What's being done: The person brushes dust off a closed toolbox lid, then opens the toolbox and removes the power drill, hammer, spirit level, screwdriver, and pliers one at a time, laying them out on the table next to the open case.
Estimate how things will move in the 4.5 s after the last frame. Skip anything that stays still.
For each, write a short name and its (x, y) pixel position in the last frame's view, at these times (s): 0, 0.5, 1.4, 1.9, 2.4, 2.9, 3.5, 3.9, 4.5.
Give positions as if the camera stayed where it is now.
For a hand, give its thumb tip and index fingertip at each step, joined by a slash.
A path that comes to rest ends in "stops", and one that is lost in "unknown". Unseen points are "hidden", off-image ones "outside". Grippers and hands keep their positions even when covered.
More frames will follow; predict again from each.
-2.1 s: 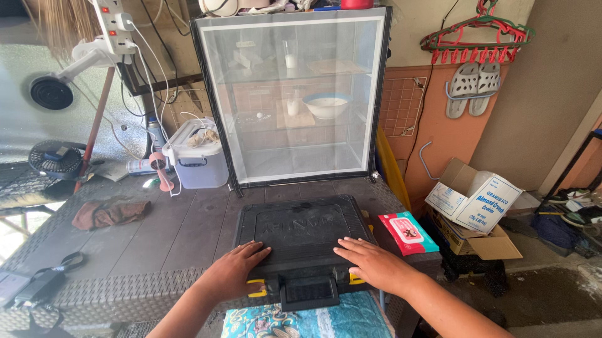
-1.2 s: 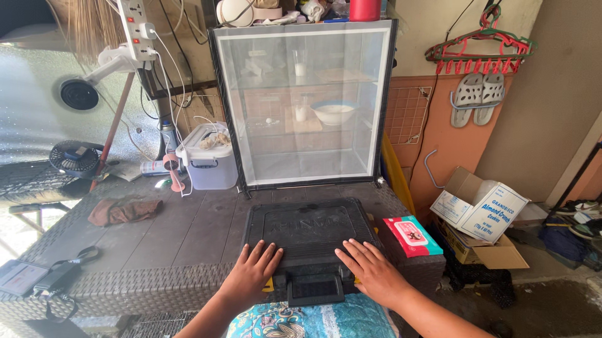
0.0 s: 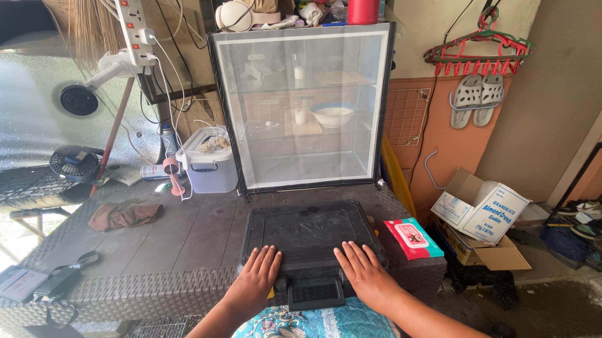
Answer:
left hand: (264, 283)/(278, 251) (267, 298)/(276, 252) (268, 300)/(281, 253) (268, 300)/(281, 254) (266, 295)/(278, 265) (265, 292)/(263, 275) (266, 302)/(264, 287) (267, 307)/(263, 279) (263, 302)/(261, 294)
right hand: (356, 274)/(338, 248) (363, 282)/(338, 249) (366, 281)/(333, 251) (365, 281)/(335, 253) (361, 280)/(330, 251) (362, 282)/(355, 263) (358, 296)/(360, 280) (363, 296)/(363, 278) (367, 298)/(368, 286)

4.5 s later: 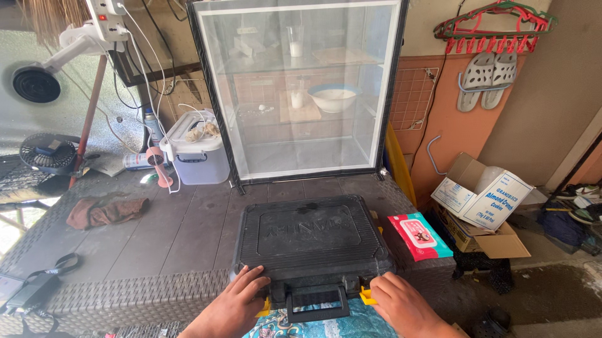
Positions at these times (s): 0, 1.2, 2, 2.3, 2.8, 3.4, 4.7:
black plastic toolbox with yellow latches: (309, 251) (311, 247) (310, 243) (307, 232) (305, 212) (305, 204) (298, 199)
left hand: (259, 317)/(256, 308) (258, 288)/(248, 237) (247, 214)/(218, 200) (245, 206)/(215, 203) (243, 194)/(220, 192) (249, 198)/(227, 180) (250, 180)/(233, 165)
right hand: (373, 310)/(374, 297) (365, 273)/(367, 237) (361, 197)/(389, 179) (363, 189)/(394, 183) (373, 185)/(390, 173) (353, 188)/(375, 166) (340, 173)/(358, 155)

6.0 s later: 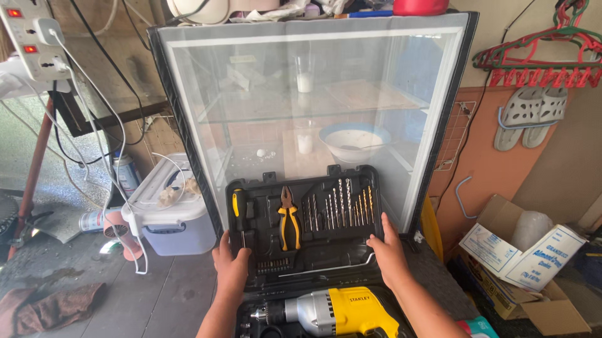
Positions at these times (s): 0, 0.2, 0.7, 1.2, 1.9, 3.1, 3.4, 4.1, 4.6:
black plastic toolbox with yellow latches: (312, 278) (310, 275) (311, 276) (311, 276) (315, 290) stops
large metal drill bit: outside outside outside outside outside (343, 331) (319, 332) (331, 332) (330, 337)
left hand: (247, 249)/(225, 231) (247, 248)/(227, 228) (246, 249)/(228, 229) (250, 263)/(228, 241) outside outside outside outside outside
right hand: (370, 239)/(382, 212) (369, 238)/(382, 211) (369, 239)/(381, 211) (373, 250)/(385, 221) outside/(368, 331) outside outside/(349, 336) outside outside

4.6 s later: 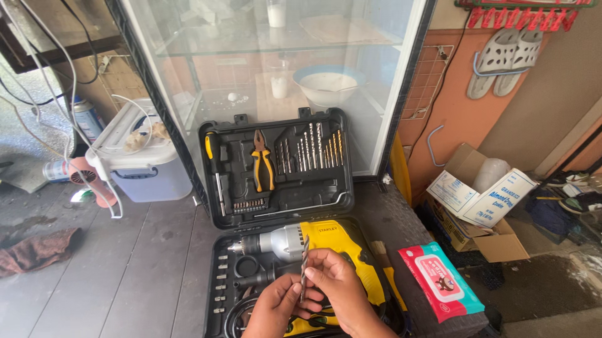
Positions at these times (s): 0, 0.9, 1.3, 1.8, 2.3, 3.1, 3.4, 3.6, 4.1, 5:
large metal drill bit: (304, 269) (263, 270) (251, 272) (260, 273) (257, 268) (191, 281) (180, 292) (187, 295) (188, 301) (186, 309)
left hand: (298, 284)/(311, 283) (268, 288)/(261, 258) (254, 275)/(248, 267) (259, 272)/(261, 264) (255, 271)/(257, 255) (195, 288)/(191, 268) (182, 299)/(178, 284) (191, 306)/(188, 294) (195, 308)/(188, 299) (258, 275)/(252, 250)
right hand: (310, 269)/(306, 264) (325, 271)/(322, 260) (328, 275)/(327, 263) (326, 279)/(323, 266) (325, 280)/(324, 268) (201, 291)/(194, 266) (188, 293)/(188, 273) (191, 302)/(196, 281) (187, 312)/(191, 289) (342, 266)/(337, 250)

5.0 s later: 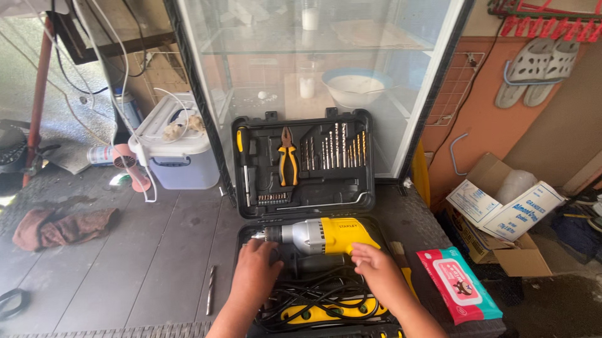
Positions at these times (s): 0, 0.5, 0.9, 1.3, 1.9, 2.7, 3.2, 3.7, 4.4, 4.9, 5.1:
black drill side handle: (295, 263) (298, 255) (309, 251) (311, 259) (317, 256) (320, 261) (313, 258) (236, 244) (185, 269) (179, 273) (185, 272)
left hand: (278, 264)/(273, 241) (266, 260)/(254, 236) (268, 258)/(266, 239) (262, 280)/(265, 271) (262, 275)/(274, 259) (283, 288)/(276, 244) (276, 283)/(277, 256) (206, 276)/(202, 260) (171, 300)/(162, 299) (172, 303)/(159, 307) (181, 299)/(166, 301)
right hand: (359, 263)/(354, 247) (346, 262)/(342, 240) (366, 250)/(367, 229) (368, 265)/(364, 243) (363, 244)/(367, 223) (371, 241)/(362, 231) (366, 241)/(368, 231) (276, 234)/(276, 211) (203, 243)/(209, 223) (186, 257)/(196, 238) (194, 255)/(203, 239)

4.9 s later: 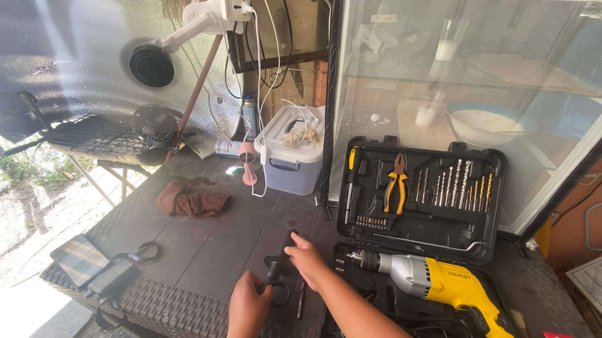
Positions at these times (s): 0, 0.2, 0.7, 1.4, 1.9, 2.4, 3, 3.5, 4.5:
black drill side handle: (278, 262) (283, 262) (293, 257) stops
drill's coiled black power cord: (414, 328) (414, 328) (414, 328) (414, 328) (432, 328) (433, 325) (442, 308) (443, 332) (430, 311)
left hand: (269, 287)/(258, 286) (276, 286)/(264, 282) (284, 285)/(270, 266) (387, 289)/(383, 269) outside/(391, 299) outside/(405, 309) (408, 324)/(406, 302) outside/(421, 316) (386, 297)/(393, 285)
right hand: (286, 249)/(294, 234) (293, 250)/(299, 237) (328, 246)/(326, 235) (486, 302)/(474, 285) (466, 312)/(460, 294) outside/(437, 309) outside/(439, 321) outside (469, 317)/(463, 296)

